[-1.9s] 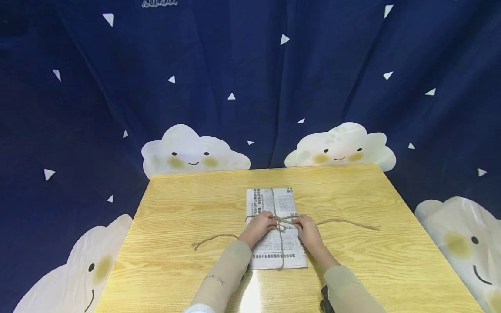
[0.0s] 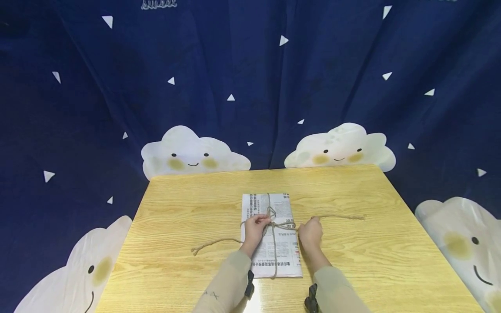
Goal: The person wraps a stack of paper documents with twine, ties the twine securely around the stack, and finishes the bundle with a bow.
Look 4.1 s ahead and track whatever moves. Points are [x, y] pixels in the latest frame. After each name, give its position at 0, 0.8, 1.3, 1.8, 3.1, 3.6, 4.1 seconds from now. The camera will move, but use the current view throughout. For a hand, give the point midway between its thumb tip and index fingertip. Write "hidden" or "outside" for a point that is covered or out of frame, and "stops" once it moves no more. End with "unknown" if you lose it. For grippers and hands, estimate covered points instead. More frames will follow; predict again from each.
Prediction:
right hand: [310, 223] [307, 208] [290, 213] [285, 210] [282, 216] stops

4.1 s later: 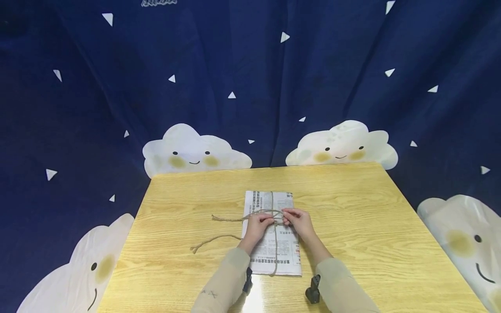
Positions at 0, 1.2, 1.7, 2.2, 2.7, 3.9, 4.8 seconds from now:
left hand: [275, 215] [258, 205] [258, 215] [260, 225] [270, 229] [267, 219] [267, 214]

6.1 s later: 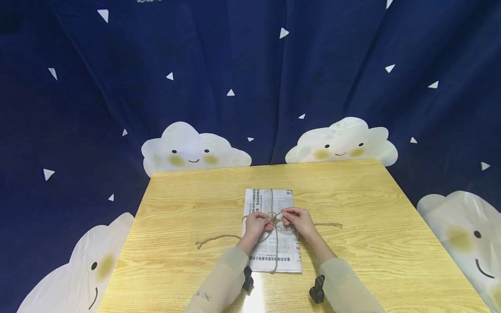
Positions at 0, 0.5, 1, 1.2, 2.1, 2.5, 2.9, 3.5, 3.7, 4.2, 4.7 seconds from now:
brown twine: [275, 220] [275, 220] [276, 220] [276, 220] [277, 227] [277, 231] [279, 234] [280, 235] [281, 234] [279, 226] [272, 220]
left hand: [272, 218] [272, 213] [277, 211] [275, 214] [278, 220] [283, 222] [286, 230] [283, 233] [283, 232] [280, 224] [269, 216]
right hand: [284, 213] [285, 213] [285, 214] [285, 214] [279, 240] [274, 249] [274, 254] [275, 255] [275, 252] [285, 236] [294, 217]

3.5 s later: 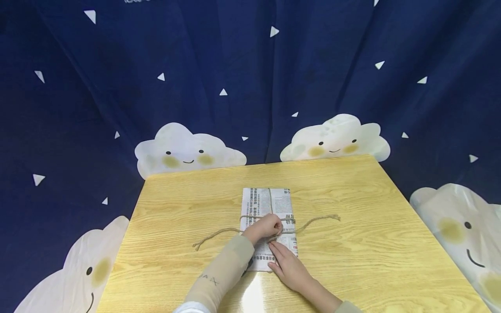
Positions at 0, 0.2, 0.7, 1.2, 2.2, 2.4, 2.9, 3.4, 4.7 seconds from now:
brown twine: [276, 233] [277, 232] [275, 224] [268, 218] [262, 212] stops
left hand: [279, 231] [279, 230] [276, 222] [265, 215] [244, 208] [241, 208] [243, 206] [243, 204] [240, 203]
right hand: [271, 253] [272, 250] [282, 234] [289, 214] [296, 203] [295, 204] [293, 202] [293, 199] [283, 186]

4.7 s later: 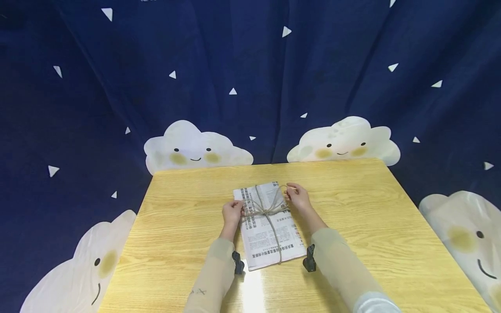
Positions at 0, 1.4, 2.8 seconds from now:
left hand: [245, 202] [239, 185] [239, 161]
right hand: [290, 187] [305, 182] unknown

